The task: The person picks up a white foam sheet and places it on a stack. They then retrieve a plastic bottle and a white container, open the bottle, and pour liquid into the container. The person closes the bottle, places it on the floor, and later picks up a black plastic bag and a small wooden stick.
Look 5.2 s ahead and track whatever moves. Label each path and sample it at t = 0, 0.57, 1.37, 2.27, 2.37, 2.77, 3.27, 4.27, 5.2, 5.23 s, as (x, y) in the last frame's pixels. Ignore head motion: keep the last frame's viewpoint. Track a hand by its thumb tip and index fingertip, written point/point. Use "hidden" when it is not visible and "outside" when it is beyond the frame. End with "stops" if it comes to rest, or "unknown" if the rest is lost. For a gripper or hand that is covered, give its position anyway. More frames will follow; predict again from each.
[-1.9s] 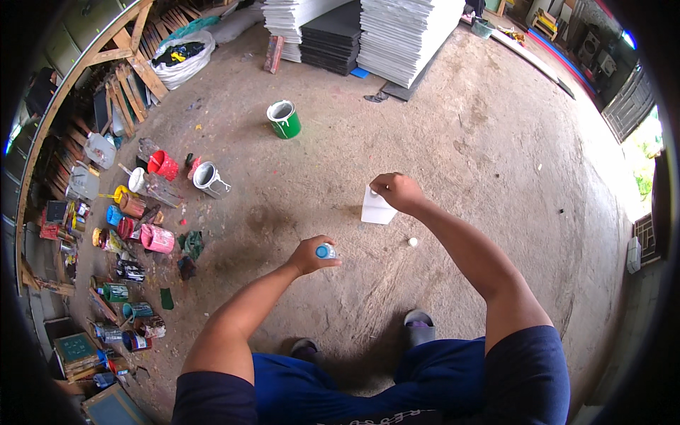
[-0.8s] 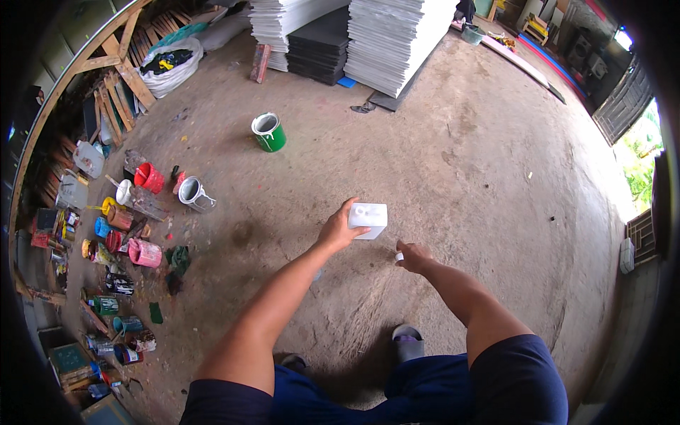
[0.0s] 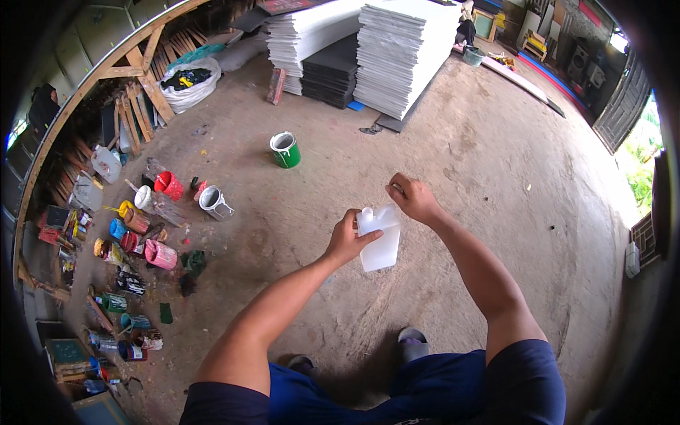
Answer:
small white plastic jug: (379, 240) (348, 221) (317, 226) (345, 228) (345, 228) (343, 228) (343, 232) (343, 234) stops
left hand: (380, 231)/(364, 215) (358, 230)/(338, 209) (321, 223)/(301, 206) (320, 296)/(319, 258) (325, 296)/(324, 262) (329, 285)/(327, 262) (329, 286)/(328, 266) (334, 287)/(331, 265) stops
right hand: (390, 193)/(392, 188) (363, 220)/(352, 212) (339, 216)/(335, 205) (357, 220)/(357, 212) (356, 221)/(356, 212) (350, 219)/(345, 208) (340, 223)/(334, 212) (339, 224)/(333, 216) (332, 235)/(329, 218) (331, 235)/(327, 216)

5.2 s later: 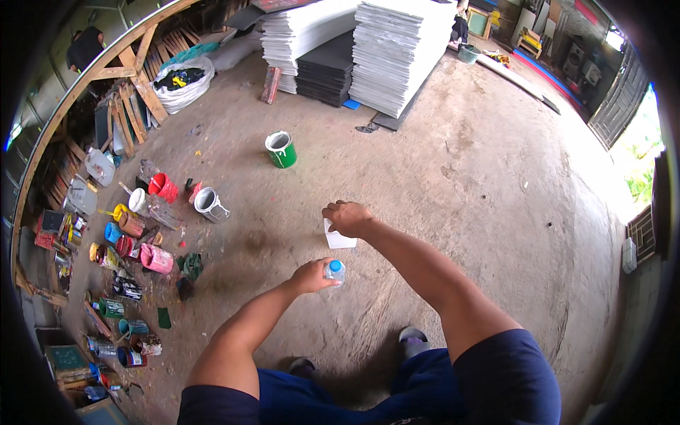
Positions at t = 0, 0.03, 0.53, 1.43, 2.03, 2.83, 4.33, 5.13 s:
small white plastic jug: (339, 236) (340, 236) (335, 225) (339, 224) (338, 228) (341, 230) (303, 326) (387, 384)
clear bottle with blue cap: (335, 272) (334, 271) (345, 259) (368, 246) (415, 199) (435, 189) (394, 214) (501, 251)
small white screw cap: hidden hidden (329, 215) (329, 215) (325, 221) (327, 227) (289, 335) hidden
left hand: (339, 285)/(332, 264) (339, 285)/(332, 264) (352, 266)/(343, 246) (371, 262)/(358, 231) (341, 238)/(328, 210) (344, 239)/(328, 223) (312, 335)/(283, 319) (417, 391)/(352, 387)
right hand: (330, 232)/(327, 215) (330, 232)/(325, 213) (339, 233)/(335, 208) (372, 249)/(372, 234) (417, 198)/(421, 189) (430, 191)/(443, 185) (406, 230)/(412, 215) (491, 281)/(495, 253)

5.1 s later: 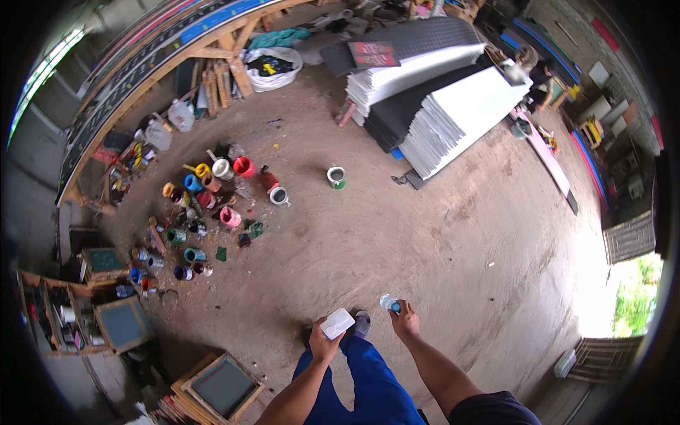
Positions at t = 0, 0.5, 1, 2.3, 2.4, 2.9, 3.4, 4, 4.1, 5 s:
small white plastic jug: (337, 324) (344, 341) (406, 275) (460, 144) (459, 144) (440, 208) (381, 341) (255, 375) (247, 375) (151, 362)
clear bottle with blue cap: (390, 304) (388, 301) (443, 243) (485, 103) (485, 100) (485, 100) hidden hidden hidden hidden
left hand: (344, 330)/(327, 320) (352, 347)/(334, 337) (412, 284)/(394, 274) (464, 157)/(448, 146) (463, 157)/(446, 148) (441, 211)/(423, 207) (388, 325)/(360, 328) (274, 355)/(255, 361) (266, 356)/(248, 362) (172, 353)/(163, 360)
right hand: (390, 311)/(397, 302) (387, 306)/(396, 295) (435, 256)/(441, 244) (483, 113)/(491, 107) (484, 115)/(493, 108) (441, 212)/(434, 200) (380, 340)/(369, 325) (256, 372)/(248, 359) (248, 372)/(240, 360) (160, 359)/(153, 352)

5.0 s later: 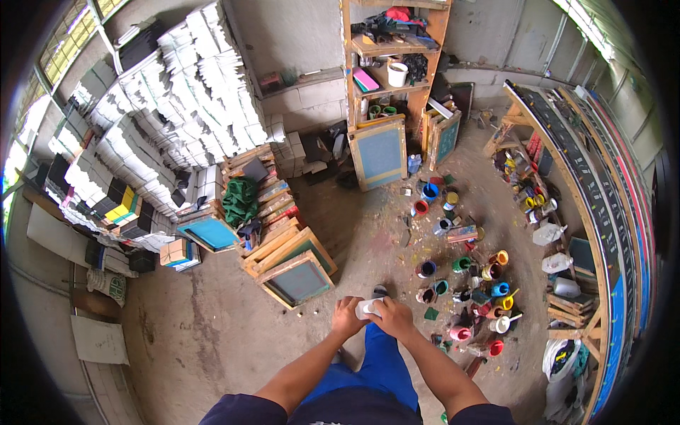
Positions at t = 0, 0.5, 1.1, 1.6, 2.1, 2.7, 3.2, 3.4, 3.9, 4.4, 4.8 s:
small white plastic jug: (368, 309) (358, 204) (322, 171) (315, 179) stops
small white screw cap: hidden (355, 210) (319, 177) (311, 184) stops
crumpled black plastic bag: hidden (347, 181) (347, 181) (347, 181) (330, 180) (337, 191) (342, 201) (343, 196) (337, 191) stops
glossy black plastic bag: hidden hidden (334, 130) (334, 130) (334, 130) (334, 130) (334, 130) (334, 130) (334, 130) (303, 157) (310, 160)
left hand: (369, 318)/(361, 299) (365, 237)/(351, 225) (331, 197)/(318, 194) (319, 198)/(310, 192) (314, 211)/(305, 210) (327, 199)/(327, 200) (330, 208)/(325, 207) (336, 202)/(329, 198) (342, 186)/(337, 182) (298, 154)/(296, 156) (304, 168)/(297, 162)
right hand: (368, 316)/(377, 307) (369, 231)/(367, 214) (349, 185)/(349, 178) (353, 198)/(345, 194) (337, 191)/(328, 191) (349, 199)/(344, 195) (326, 169)/(327, 169) (327, 152)/(329, 148) (323, 134)/(326, 129) (310, 157)/(307, 146) (319, 156)/(322, 148)

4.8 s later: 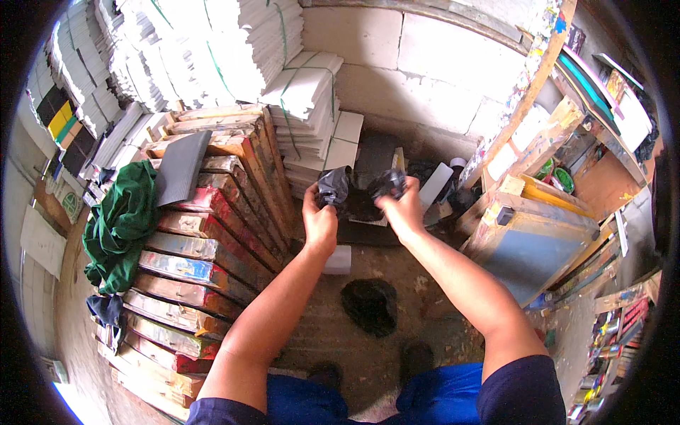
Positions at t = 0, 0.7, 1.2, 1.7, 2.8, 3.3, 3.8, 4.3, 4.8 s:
glossy black plastic bag: (359, 191) (349, 220) (369, 247) (369, 251) (351, 221) (359, 239) (358, 236) (359, 245) (406, 222)
large translucent jerrycan: (433, 187) (433, 187) (444, 195) (447, 200) (424, 221) stops
left hand: (331, 208)/(324, 184) (322, 211)/(320, 195) (352, 233)/(357, 215) (352, 234)/(355, 217) (336, 221)/(345, 221) (341, 232)/(345, 231) (339, 224)/(355, 204) (343, 219)/(349, 225) (367, 228)/(373, 220)
right hand: (382, 197)/(400, 181) (374, 236)/(368, 226) (420, 199)/(425, 191) (424, 194)/(429, 189) (390, 218)/(389, 216) (386, 262)/(395, 233) (385, 259)/(397, 215) (410, 267)/(403, 211) (421, 226)/(431, 202)

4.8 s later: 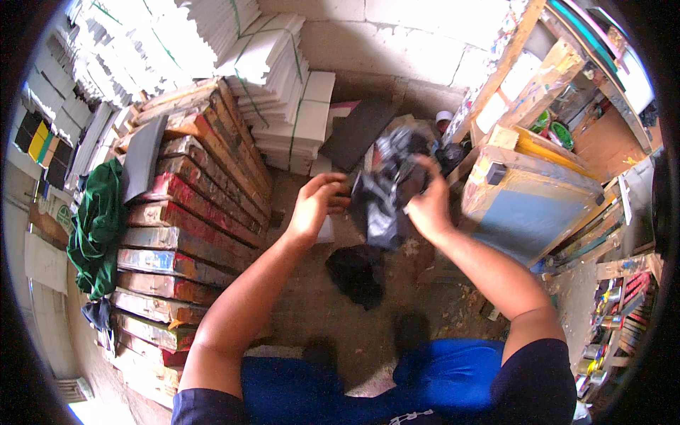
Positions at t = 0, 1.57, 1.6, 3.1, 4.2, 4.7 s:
crumpled black plastic bag: (356, 275) (362, 267) (362, 267) (374, 264) (377, 218) (431, 126)
glossy black plastic bag: (390, 183) (449, 159) (449, 159) (449, 159) (449, 159) hidden
left hand: (342, 193)/(349, 184) (364, 270)/(364, 248) (365, 269)/(367, 245) (362, 265)/(358, 252) (381, 235)/(357, 206) (329, 226)/(316, 198)
right hand: (403, 187)/(411, 160) (370, 260)/(364, 256) (370, 259)/(363, 254) (369, 266)/(368, 261) (396, 215)/(394, 195) (427, 124)/(439, 134)

